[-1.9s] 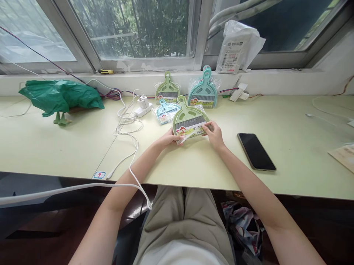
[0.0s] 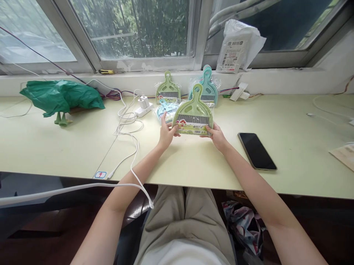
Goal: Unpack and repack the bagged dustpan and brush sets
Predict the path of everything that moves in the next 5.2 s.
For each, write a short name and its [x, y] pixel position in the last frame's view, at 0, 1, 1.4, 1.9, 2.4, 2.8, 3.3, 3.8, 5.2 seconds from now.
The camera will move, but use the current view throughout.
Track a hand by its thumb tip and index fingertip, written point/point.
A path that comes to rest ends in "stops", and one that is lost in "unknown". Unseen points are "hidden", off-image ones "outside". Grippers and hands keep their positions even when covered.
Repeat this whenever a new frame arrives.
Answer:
left hand: [179, 125]/[172, 113] [184, 128]/[177, 124] [181, 125]/[176, 124] [183, 126]/[178, 122] [180, 125]/[182, 128] [179, 125]/[180, 127] [177, 124]/[178, 127] stops

